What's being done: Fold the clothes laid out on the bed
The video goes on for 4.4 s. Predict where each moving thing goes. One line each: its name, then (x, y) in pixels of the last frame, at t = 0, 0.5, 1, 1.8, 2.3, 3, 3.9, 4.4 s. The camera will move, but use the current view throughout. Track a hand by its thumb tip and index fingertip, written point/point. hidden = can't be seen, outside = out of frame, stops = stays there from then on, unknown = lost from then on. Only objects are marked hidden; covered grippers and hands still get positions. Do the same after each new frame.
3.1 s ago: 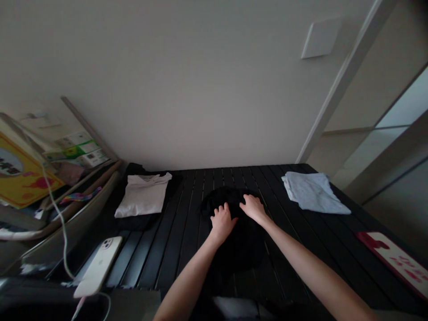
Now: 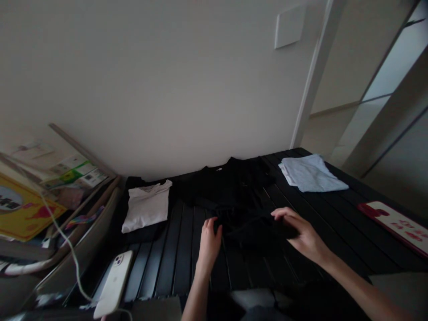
black T-shirt: (237, 207) (239, 208) (237, 221) (236, 233) (235, 227) (233, 220) (255, 214) (253, 222)
left hand: (219, 227)/(219, 219) (214, 212)/(215, 204) (205, 266)/(209, 278) (186, 233)/(183, 220) (193, 202)/(195, 192) (181, 190)/(180, 184) (244, 176)/(239, 166) (230, 212)/(228, 203)
right hand: (285, 232)/(281, 229) (281, 266)/(258, 229) (287, 254)/(270, 259) (266, 213)/(273, 197) (252, 178)/(253, 171) (254, 176)/(256, 167) (254, 177)/(254, 173) (255, 177)/(255, 171)

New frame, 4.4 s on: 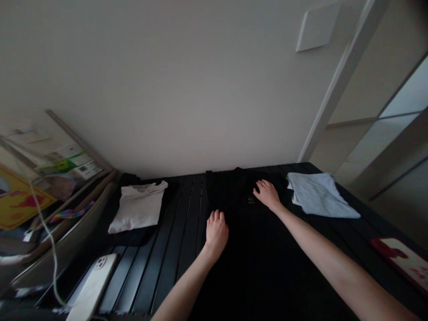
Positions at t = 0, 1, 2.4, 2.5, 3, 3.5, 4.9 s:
black T-shirt: (249, 241) (253, 252) (260, 268) (260, 270) (257, 289) (257, 289) (233, 241)
left hand: (224, 225)/(224, 215) (242, 293)/(241, 269) outside outside outside (223, 227)/(226, 219) (216, 202)/(207, 189)
right hand: (256, 189)/(256, 182) (246, 180)/(239, 173) (251, 212)/(245, 208) (247, 214)/(244, 206) (248, 221)/(240, 211) (225, 232)/(228, 214) (258, 183)/(257, 178)

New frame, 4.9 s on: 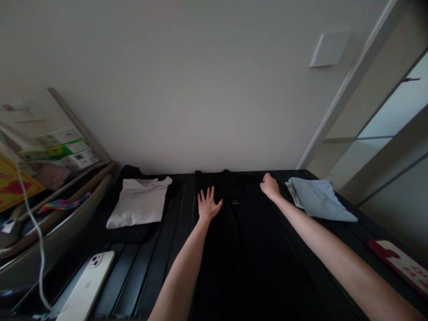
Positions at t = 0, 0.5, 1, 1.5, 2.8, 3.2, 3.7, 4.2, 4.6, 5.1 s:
black T-shirt: (242, 239) (233, 236) (224, 239) (224, 246) (223, 250) (223, 250) (224, 265) (223, 235) (217, 208) (216, 198)
left hand: (222, 200)/(213, 187) (224, 201)/(220, 190) (215, 199)/(211, 184) (211, 198)/(212, 192) (204, 208)/(208, 198) (200, 285)/(214, 263) outside/(218, 290) (200, 251)/(211, 229) (196, 200)/(208, 186) (198, 175)/(197, 165)
right hand: (264, 184)/(263, 180) (232, 166)/(234, 162) (212, 183)/(211, 178) (237, 219)/(237, 219) (251, 302)/(227, 278) outside/(237, 314) (256, 293)/(236, 292) (243, 248)/(231, 229) (234, 192)/(219, 186) (226, 170)/(227, 162)

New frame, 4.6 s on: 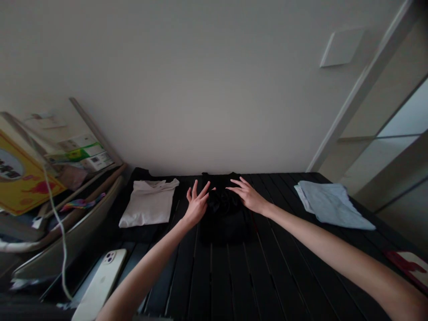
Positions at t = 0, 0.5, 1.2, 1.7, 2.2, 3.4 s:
black T-shirt: (224, 210) (223, 201) (222, 202) (226, 200) (267, 200) (333, 209)
left hand: (203, 202)/(215, 189) (204, 177)/(204, 167) (207, 182)/(207, 178) (209, 196)/(208, 196) (258, 195)/(258, 196) (225, 211)/(221, 202)
right hand: (241, 195)/(225, 189) (233, 172)/(234, 164) (237, 177)/(239, 173) (239, 190)/(239, 190) (278, 180)/(275, 175) (280, 201)/(284, 193)

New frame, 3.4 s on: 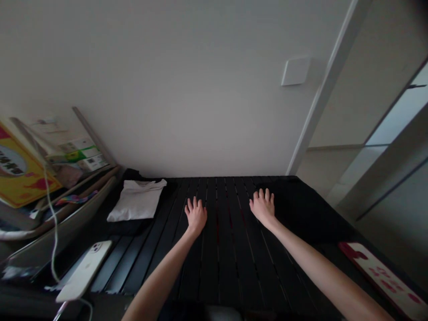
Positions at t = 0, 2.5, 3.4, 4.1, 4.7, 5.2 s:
light gray T-shirt: (138, 200) (193, 208) (203, 241) (204, 219) (211, 210) (210, 212)
left hand: (203, 208)/(201, 201) (162, 195)/(166, 192) (201, 222)/(205, 216) (187, 190)/(189, 196) (162, 182)/(163, 182) (194, 219)/(198, 206)
right hand: (253, 200)/(257, 193) (217, 212)/(215, 210) unknown

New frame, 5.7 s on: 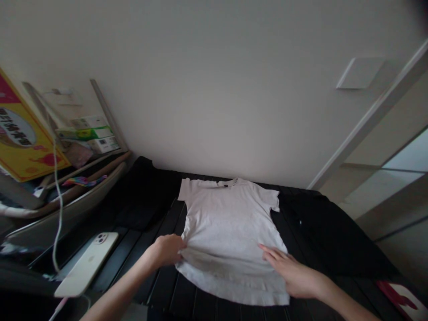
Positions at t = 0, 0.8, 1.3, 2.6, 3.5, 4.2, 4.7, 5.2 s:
light gray T-shirt: (229, 236) (231, 235) (231, 235) (240, 240) (250, 242) (247, 245) (244, 246) (232, 249)
left hand: (179, 256)/(184, 253) (215, 197)/(211, 190) (200, 191)/(196, 184) (228, 201)/(224, 190) (227, 273)/(242, 254) (225, 258)/(225, 234) (218, 270)/(223, 242) (216, 273)/(223, 246)
right hand: (289, 286)/(263, 264) (251, 242)/(256, 226) (254, 232)/(259, 221) (251, 249)/(249, 230) (242, 191)/(235, 188) (269, 202)/(274, 201) (264, 196)/(265, 195) (226, 195)/(225, 194)

